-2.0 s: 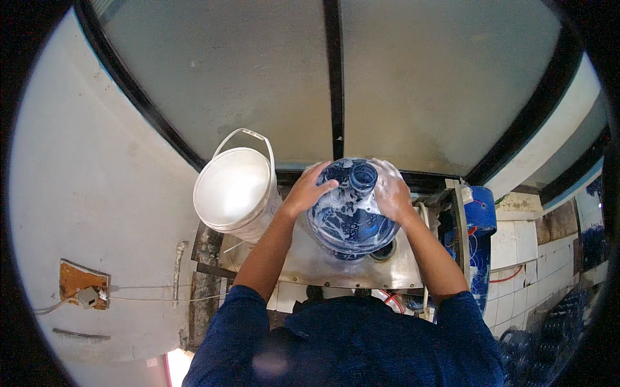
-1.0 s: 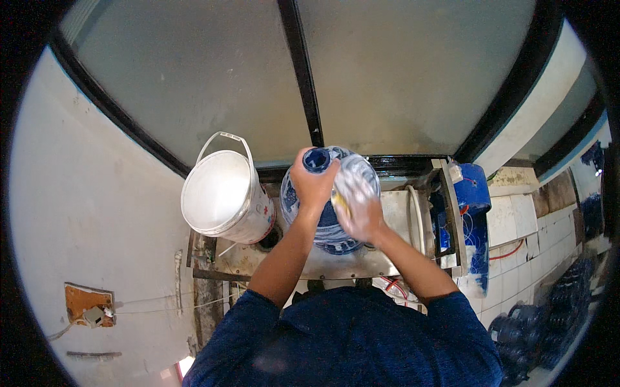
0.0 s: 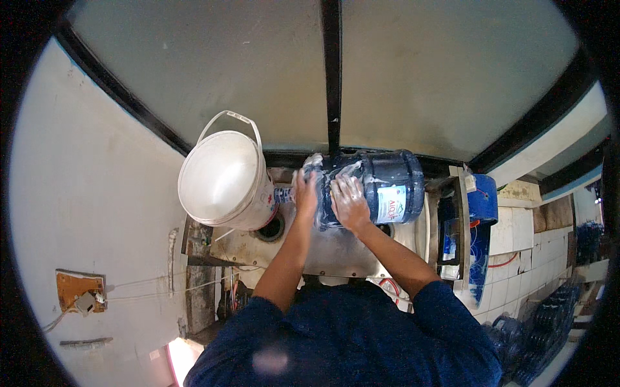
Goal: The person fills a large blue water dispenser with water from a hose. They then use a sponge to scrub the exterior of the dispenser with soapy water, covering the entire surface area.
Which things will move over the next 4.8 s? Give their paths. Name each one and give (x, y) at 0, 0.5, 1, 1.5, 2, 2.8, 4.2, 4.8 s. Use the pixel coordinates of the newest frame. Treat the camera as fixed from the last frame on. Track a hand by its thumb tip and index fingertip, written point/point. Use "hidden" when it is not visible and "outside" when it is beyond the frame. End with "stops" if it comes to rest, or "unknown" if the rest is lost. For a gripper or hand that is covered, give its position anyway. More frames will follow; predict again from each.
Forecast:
yellow sponge: hidden hidden hidden (383, 181) (392, 165) (361, 157) hidden hidden
left hand: (311, 173)/(303, 170) (321, 164)/(310, 156) (321, 165)/(311, 157) (322, 164)/(310, 156) (324, 164)/(311, 155) (321, 161)/(314, 155) (322, 148)/(317, 148) (326, 150)/(315, 148)
right hand: (334, 198)/(335, 182) (351, 161)/(355, 164) (391, 162)/(400, 153) (381, 190)/(383, 170) (395, 160)/(397, 159) (358, 164)/(365, 153) (328, 214)/(328, 197) (348, 203)/(351, 187)

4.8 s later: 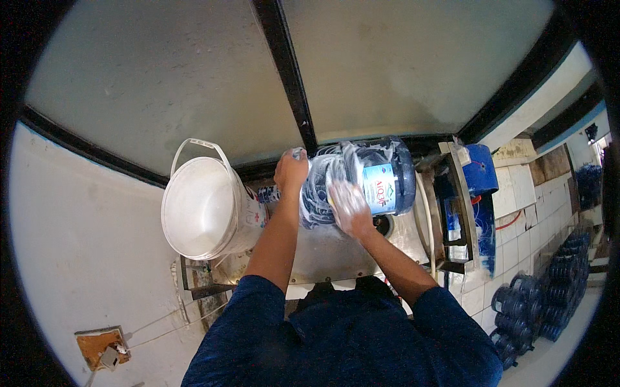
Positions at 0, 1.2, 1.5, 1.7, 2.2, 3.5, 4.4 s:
large blue water jug: (353, 184) (351, 182) (353, 183) (354, 186) (351, 203) (355, 203) (359, 201)
yellow sponge: hidden hidden hidden hidden (397, 156) hidden (353, 177)
left hand: (304, 153)/(293, 152) (302, 154)/(290, 152) (303, 159)/(289, 155) (307, 173)/(291, 164) (330, 232)/(311, 217) (321, 174)/(309, 168) (311, 169)/(307, 170)
right hand: (339, 205)/(338, 187) (383, 134)/(389, 137) (389, 174)/(400, 154) (387, 146)/(398, 141) (389, 152)/(403, 153) (379, 165)/(386, 147) (345, 182)/(356, 162)

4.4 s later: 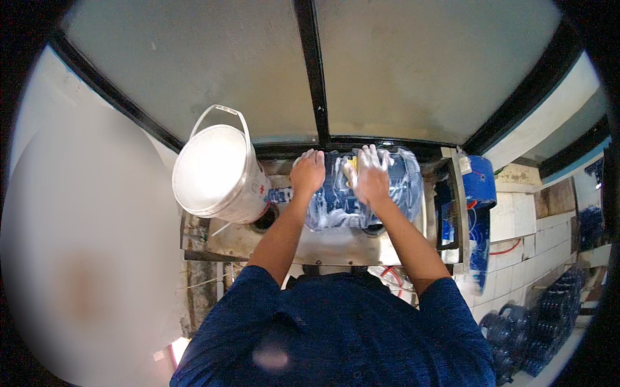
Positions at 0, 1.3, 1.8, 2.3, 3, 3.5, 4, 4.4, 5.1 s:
large blue water jug: (358, 190) (359, 192) (359, 193) (359, 194) (354, 192) (352, 192) (348, 177) (352, 182) (356, 183)
yellow sponge: (356, 164) hidden hidden hidden hidden (406, 163) (405, 193) (397, 203) hidden
left hand: (319, 152)/(315, 154) (320, 169)/(310, 158) (321, 167)/(309, 155) (316, 165)/(308, 155) (325, 209)/(310, 184) (293, 219)/(289, 189) (290, 178)/(291, 167) (309, 154)/(293, 148) (313, 154)/(301, 148)
right hand: (348, 167)/(361, 152) (338, 163)/(343, 161) (359, 156)/(367, 156) (388, 162)/(398, 160) (399, 151)/(410, 155) (400, 157)/(413, 162) (398, 185)/(416, 179) (389, 195)/(408, 181) (402, 157)/(400, 150)

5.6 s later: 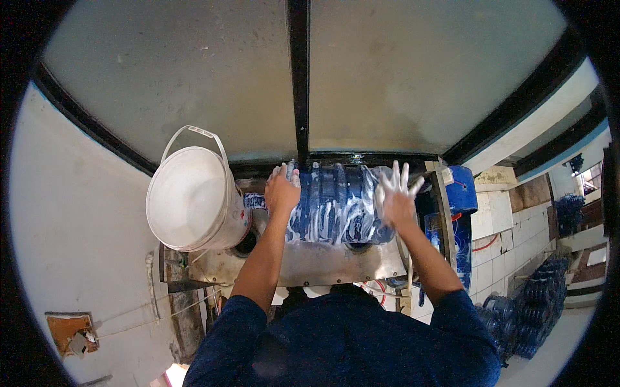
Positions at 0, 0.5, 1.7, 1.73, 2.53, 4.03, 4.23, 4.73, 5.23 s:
left hand: (296, 171)/(284, 164) (298, 170)/(285, 163) (297, 159)/(297, 162) (296, 158)/(297, 161) (297, 171)/(293, 165) (297, 193)/(283, 178) (299, 185)/(285, 172) (297, 183)/(284, 171) (297, 188)/(283, 174)
right hand: (380, 190)/(386, 172) (354, 198)/(363, 179) (328, 161)/(338, 156) (325, 160)/(334, 156) (305, 196)/(306, 180) (340, 184)/(344, 175) (354, 233)/(356, 213) (357, 170)/(362, 172) (387, 188)/(402, 182)

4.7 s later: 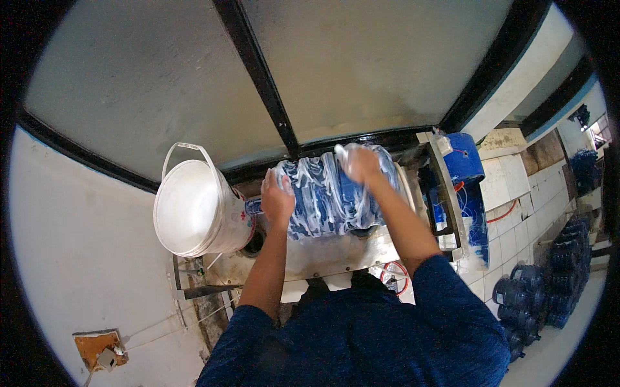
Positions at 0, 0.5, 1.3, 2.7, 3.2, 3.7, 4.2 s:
yellow sponge: hidden (384, 169) (381, 177) hidden hidden hidden (333, 172)
right hand: (343, 154)/(351, 155) (378, 166)/(394, 158) (373, 175)/(389, 158) (332, 172)/(336, 159) (313, 173)/(317, 164) (300, 161)/(306, 160) (333, 150)/(320, 164)

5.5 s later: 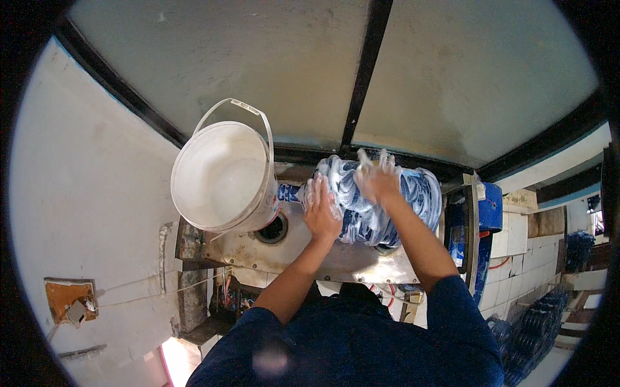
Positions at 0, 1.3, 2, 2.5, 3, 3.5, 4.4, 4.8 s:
left hand: (331, 197)/(323, 177) (304, 241)/(296, 207) (304, 209)/(300, 191) (338, 171)/(321, 156) (329, 163)/(318, 151) stops
right hand: (358, 173)/(368, 156) (341, 223)/(343, 201) (330, 174)/(334, 173) (366, 220)/(367, 201) (358, 196)/(361, 178) (358, 168)/(362, 164) (394, 175)/(399, 162) (428, 209)/(431, 205)

